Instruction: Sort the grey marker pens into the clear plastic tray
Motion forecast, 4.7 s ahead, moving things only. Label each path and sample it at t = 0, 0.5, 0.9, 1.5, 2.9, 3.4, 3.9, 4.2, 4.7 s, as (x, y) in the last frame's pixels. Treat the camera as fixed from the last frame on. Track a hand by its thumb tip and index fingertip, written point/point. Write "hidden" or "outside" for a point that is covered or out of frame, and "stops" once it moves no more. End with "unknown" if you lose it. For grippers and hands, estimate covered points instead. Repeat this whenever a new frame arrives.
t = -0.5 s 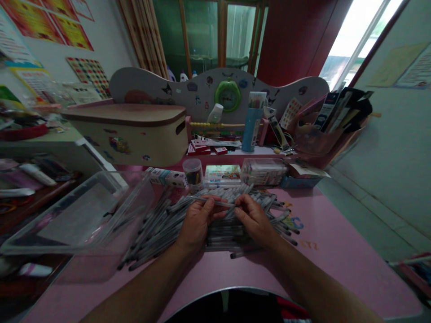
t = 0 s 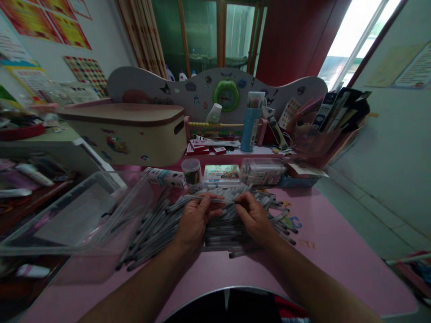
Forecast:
grey marker pen: (215, 201) (217, 202) (171, 187) (216, 219) hidden hidden hidden hidden hidden
thin ink refill: hidden hidden (230, 193) (214, 234) hidden hidden hidden hidden hidden
left hand: (211, 196)/(214, 198) (213, 197)/(216, 198) (175, 182)/(180, 182) (215, 197)/(222, 206) unknown
right hand: (236, 206)/(238, 207) (236, 203)/(237, 208) (247, 205)/(248, 205) (244, 214)/(240, 206) (237, 212)/(230, 208) (236, 214)/(228, 210) (236, 213)/(229, 210) (236, 213)/(229, 211) (231, 211)/(226, 215)

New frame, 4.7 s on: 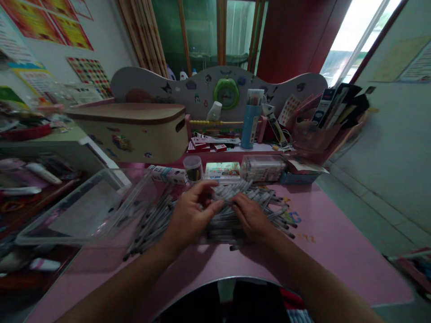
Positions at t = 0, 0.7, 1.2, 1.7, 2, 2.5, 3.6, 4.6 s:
grey marker pen: (226, 203) (223, 195) (222, 196) (220, 195) (220, 195) (217, 194) (220, 203) (225, 200)
left hand: (223, 201)/(221, 186) (232, 199)/(237, 198) (232, 198)/(236, 200) (229, 198)/(234, 198) (231, 198)/(236, 198) (219, 191)/(224, 194) (227, 199)/(232, 197) (224, 195)/(226, 196)
right hand: (231, 206)/(226, 209) (232, 205)/(220, 193) (230, 204)/(219, 197) (229, 206)/(217, 195) (229, 205)/(217, 196) (228, 210)/(218, 205) (243, 189)/(244, 207) (238, 198)/(243, 209)

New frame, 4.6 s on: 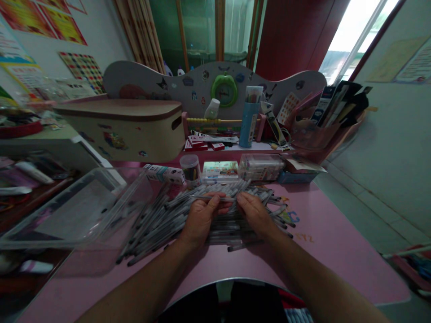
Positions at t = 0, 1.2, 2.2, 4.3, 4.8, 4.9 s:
grey marker pen: (222, 200) (219, 197) (207, 196) hidden hidden hidden
left hand: (222, 195)/(224, 196) (213, 190)/(217, 194) (223, 198)/(224, 193) unknown
right hand: (236, 197)/(241, 209) (236, 201)/(240, 203) (232, 203)/(229, 211) (230, 184)/(222, 182) (230, 189)/(227, 191) (231, 187)/(227, 189)

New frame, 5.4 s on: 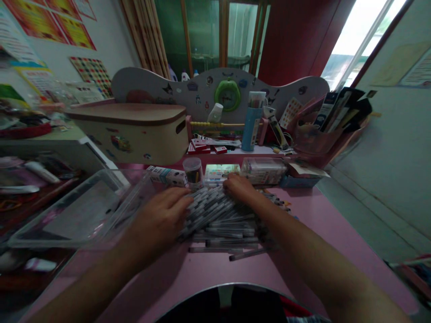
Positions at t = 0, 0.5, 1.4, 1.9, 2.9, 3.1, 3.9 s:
left hand: (189, 211)/(196, 202) (226, 220)/(221, 196) (221, 217)/(214, 199) (222, 215)/(216, 196) (215, 202)/(213, 191) (213, 197)/(210, 189) (214, 192)/(213, 190)
right hand: (227, 188)/(226, 189) (227, 185)/(223, 185) (227, 187)/(224, 189) (226, 188)/(224, 190) (225, 183)/(224, 183) (229, 184)/(225, 182) (247, 191)/(241, 184)

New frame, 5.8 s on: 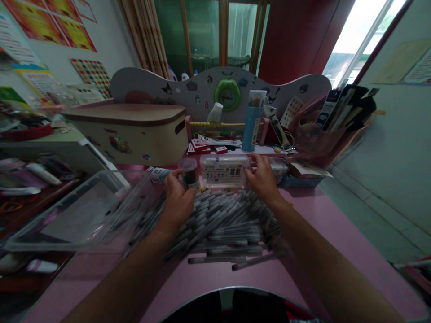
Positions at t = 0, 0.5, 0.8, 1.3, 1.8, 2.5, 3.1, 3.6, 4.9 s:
left hand: (192, 188)/(185, 172) (198, 187)/(190, 169) (195, 188)/(185, 171) (215, 219)/(222, 216) (219, 221)/(225, 214) (237, 198)/(240, 196) (232, 195)/(231, 191) (233, 196)/(230, 192) (237, 198)/(242, 199)
right hand: (248, 169)/(247, 156) (266, 186)/(263, 177) (267, 196)/(262, 188) (241, 220)/(240, 222) (242, 218)/(240, 220) (235, 207)/(228, 201) (235, 204)/(226, 194) (236, 204)/(226, 194) (235, 207)/(224, 204)

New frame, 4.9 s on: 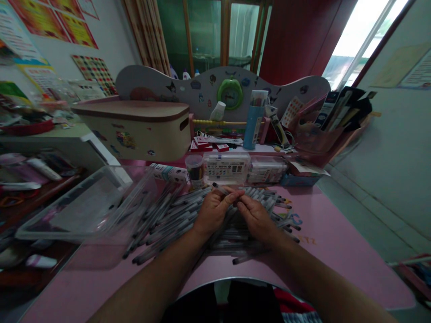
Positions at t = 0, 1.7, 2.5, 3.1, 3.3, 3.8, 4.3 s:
grey marker pen: (224, 192) (222, 191) (221, 192) (216, 195) stops
left hand: (238, 193)/(243, 195) (225, 188)/(225, 190) (222, 192)/(224, 190) (212, 195)/(216, 193) stops

